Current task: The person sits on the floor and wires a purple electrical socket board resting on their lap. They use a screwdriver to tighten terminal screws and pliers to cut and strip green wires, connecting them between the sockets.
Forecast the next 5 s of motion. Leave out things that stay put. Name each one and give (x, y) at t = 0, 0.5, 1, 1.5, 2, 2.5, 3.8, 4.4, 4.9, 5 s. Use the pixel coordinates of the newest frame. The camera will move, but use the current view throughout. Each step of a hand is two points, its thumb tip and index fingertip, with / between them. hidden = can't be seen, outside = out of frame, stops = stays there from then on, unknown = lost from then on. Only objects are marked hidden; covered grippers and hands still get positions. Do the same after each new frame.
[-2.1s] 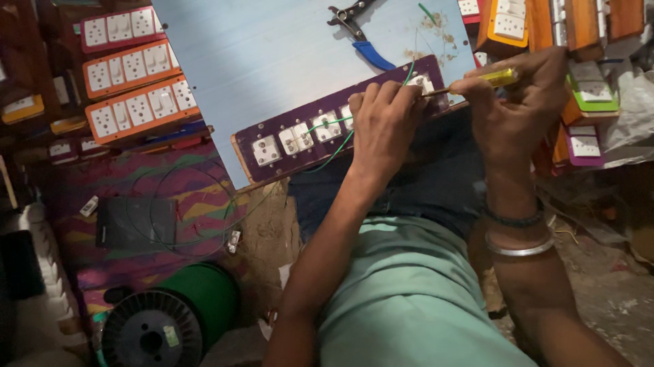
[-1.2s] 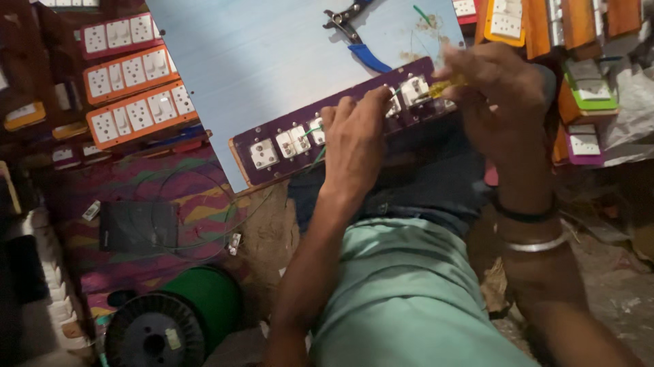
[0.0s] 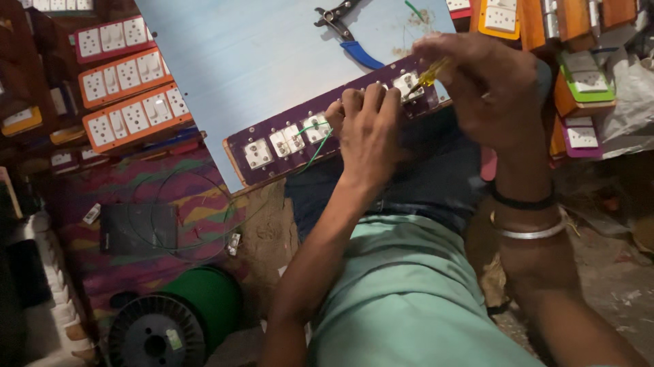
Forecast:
yellow screwdriver: (430, 76) (434, 77) (433, 78) (431, 67) (430, 68) (429, 69) (400, 5) (310, 80) (324, 90) (324, 90)
blue-handled wire stripper pliers: (347, 32) (347, 32) (347, 32) (347, 32) (347, 32) (347, 32) (347, 32) (347, 32) (308, 26) (302, 25)
long green wire: (319, 151) (322, 151) (324, 151) (323, 147) (323, 147) (324, 149) (316, 159) (310, 164) stops
left hand: (402, 137)/(396, 100) (402, 101)/(399, 96) (405, 103)/(405, 96) (410, 101)/(403, 95) (410, 98)/(407, 93) (410, 100)/(407, 98) (385, 122)/(381, 104) (377, 124)/(379, 115) (374, 124)/(379, 107) (373, 123)/(378, 105)
right hand: (441, 64)/(435, 45) (446, 63)/(444, 49) (434, 60)/(448, 41) (421, 73)/(407, 13) (419, 84)/(398, 23) (430, 53)/outside outside (325, 70)/(319, 62) unknown

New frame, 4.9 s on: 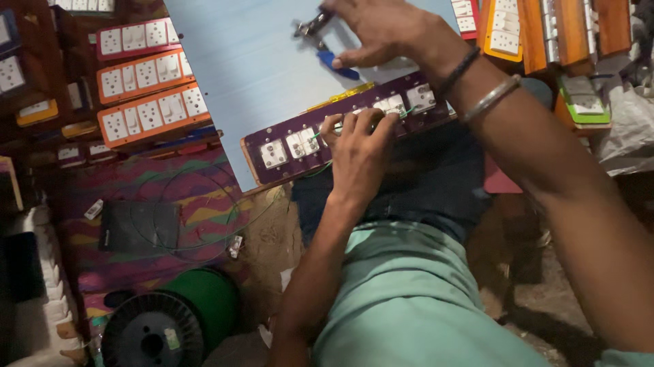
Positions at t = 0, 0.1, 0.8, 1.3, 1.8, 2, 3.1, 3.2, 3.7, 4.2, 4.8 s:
blue-handled wire stripper pliers: (335, 33) (328, 33) (443, 103) (421, 149) (438, 158) (437, 162) (477, 108) (471, 116) (474, 123) (469, 122) (589, 87)
long green wire: (326, 166) (325, 166) (325, 168) (326, 169) (319, 170) (320, 171) (324, 166) (327, 162) (338, 150) stops
left hand: (388, 131)/(395, 115) (388, 130)/(394, 113) (391, 127)/(391, 115) (389, 124)/(390, 117) (373, 121)/(373, 114) (387, 134)/(387, 127) (384, 130)/(384, 111) (396, 126)/(393, 114) (415, 105)/(417, 90) (419, 111)/(419, 98) (424, 113)/(421, 104)

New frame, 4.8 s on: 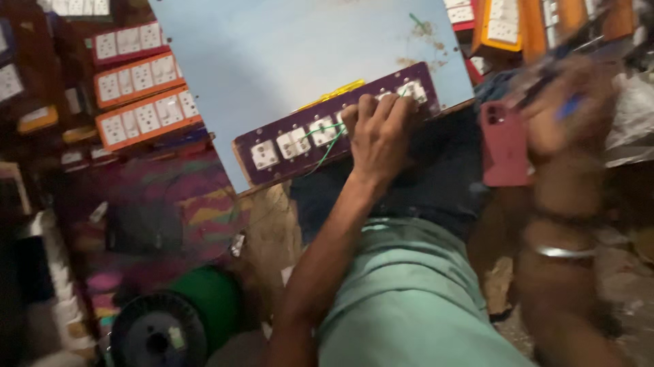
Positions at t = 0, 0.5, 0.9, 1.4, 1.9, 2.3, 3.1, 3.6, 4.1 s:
yellow screwdriver: (333, 95) (333, 95) (338, 97) (439, 103) (431, 115) (395, 121) (402, 113) (448, 125) (422, 121)
blue-handled wire stripper pliers: (557, 92) (446, 69) (382, 57) stops
long green wire: (329, 151) (330, 155) (313, 165) (321, 163) (318, 165) (318, 163) (319, 161) (314, 165) (316, 165)
left hand: (415, 114)/(412, 104) (415, 117)/(408, 95) (387, 120)/(373, 97) (413, 115)/(372, 90) (400, 114)/(377, 94) (397, 113)/(381, 93) (397, 119)/(382, 95) (405, 128)/(373, 85) (400, 126)/(377, 90)

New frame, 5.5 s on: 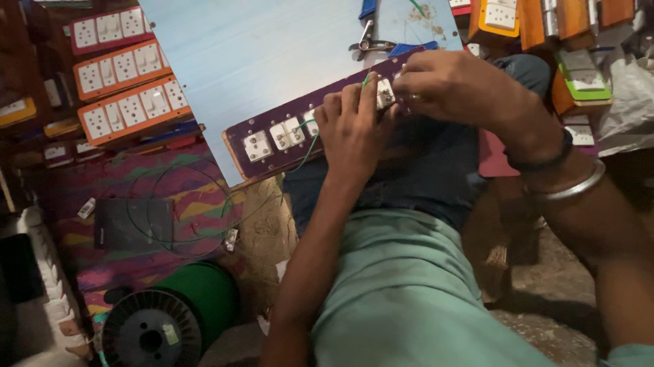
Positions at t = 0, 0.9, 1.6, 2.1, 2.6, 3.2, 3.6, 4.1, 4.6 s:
yellow screwdriver: hidden (420, 97) (434, 85) (422, 88) (415, 81) (407, 90) (412, 79) (401, 89) (413, 84)
left hand: (397, 109)/(373, 72) (398, 107)/(375, 73) (401, 98)/(369, 75) (400, 98)/(369, 77) (394, 96)/(371, 75) (390, 100)/(373, 76) (389, 101)/(374, 77) (388, 102)/(375, 78) (380, 108)/(375, 88)
right hand: (407, 103)/(398, 86) (398, 96)/(398, 80) (439, 79)/(447, 46) (427, 88)/(425, 52) (406, 85)/(406, 39) (405, 84)/(394, 35) (401, 85)/(391, 20) (396, 91)/(387, 26) (411, 85)/(396, 46)

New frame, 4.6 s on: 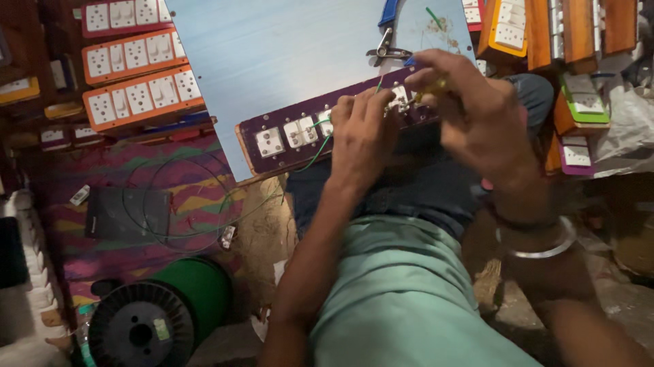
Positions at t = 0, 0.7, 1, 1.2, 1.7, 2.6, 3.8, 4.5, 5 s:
yellow screwdriver: (431, 91) (441, 87) (460, 84) (466, 103) (463, 86) (427, 100) (418, 96) (393, 97) (391, 107)
long green wire: (322, 150) (300, 156) (300, 155) (304, 154) (306, 153) (314, 152) (312, 154) (302, 162) (309, 160)
left hand: (390, 113)/(387, 93) (366, 123)/(371, 112) (359, 125)/(370, 112) (362, 123)/(371, 109) (369, 131)/(369, 111) (388, 109)/(377, 113) (385, 109)/(375, 115) (367, 117)/(361, 127) (372, 117)/(368, 124)
right hand: (427, 92)/(419, 52) (437, 83)/(460, 59) (465, 78)/(487, 59) (469, 69)/(478, 53) (450, 82)/(457, 64) (433, 94)/(453, 70) (411, 88)/(425, 62) (393, 91)/(369, 42) (401, 107)/(378, 50)

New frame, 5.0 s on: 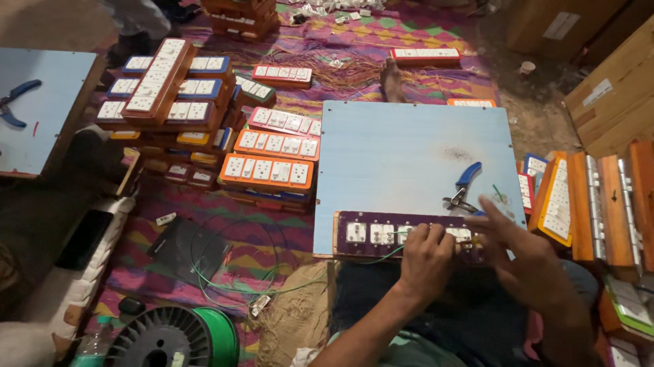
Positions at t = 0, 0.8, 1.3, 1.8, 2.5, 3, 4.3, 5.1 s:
yellow screwdriver: (476, 243) hidden hidden hidden (546, 216) (479, 196) stops
blue-handled wire stripper pliers: (465, 194) (465, 194) (465, 194) (465, 194) (465, 194) (465, 194) (465, 284) (480, 286)
long green wire: (389, 254) (406, 268) (399, 259) (402, 259) (399, 260) (395, 252) (384, 268) (391, 265)
left hand: (455, 244)/(449, 248) (464, 247)/(457, 252) (457, 250)/(449, 257) (460, 255)/(453, 258) (455, 252)/(465, 240) (452, 245)/(455, 235) (457, 244)/(460, 236) (458, 250)/(461, 246)
right hand: (484, 246)/(481, 200) (446, 237)/(444, 205) (463, 243)/(469, 211) (470, 249)/(488, 219) (544, 217)/(545, 204) (479, 193)/(479, 166) (464, 295)/(448, 282) (468, 288)/(482, 241)

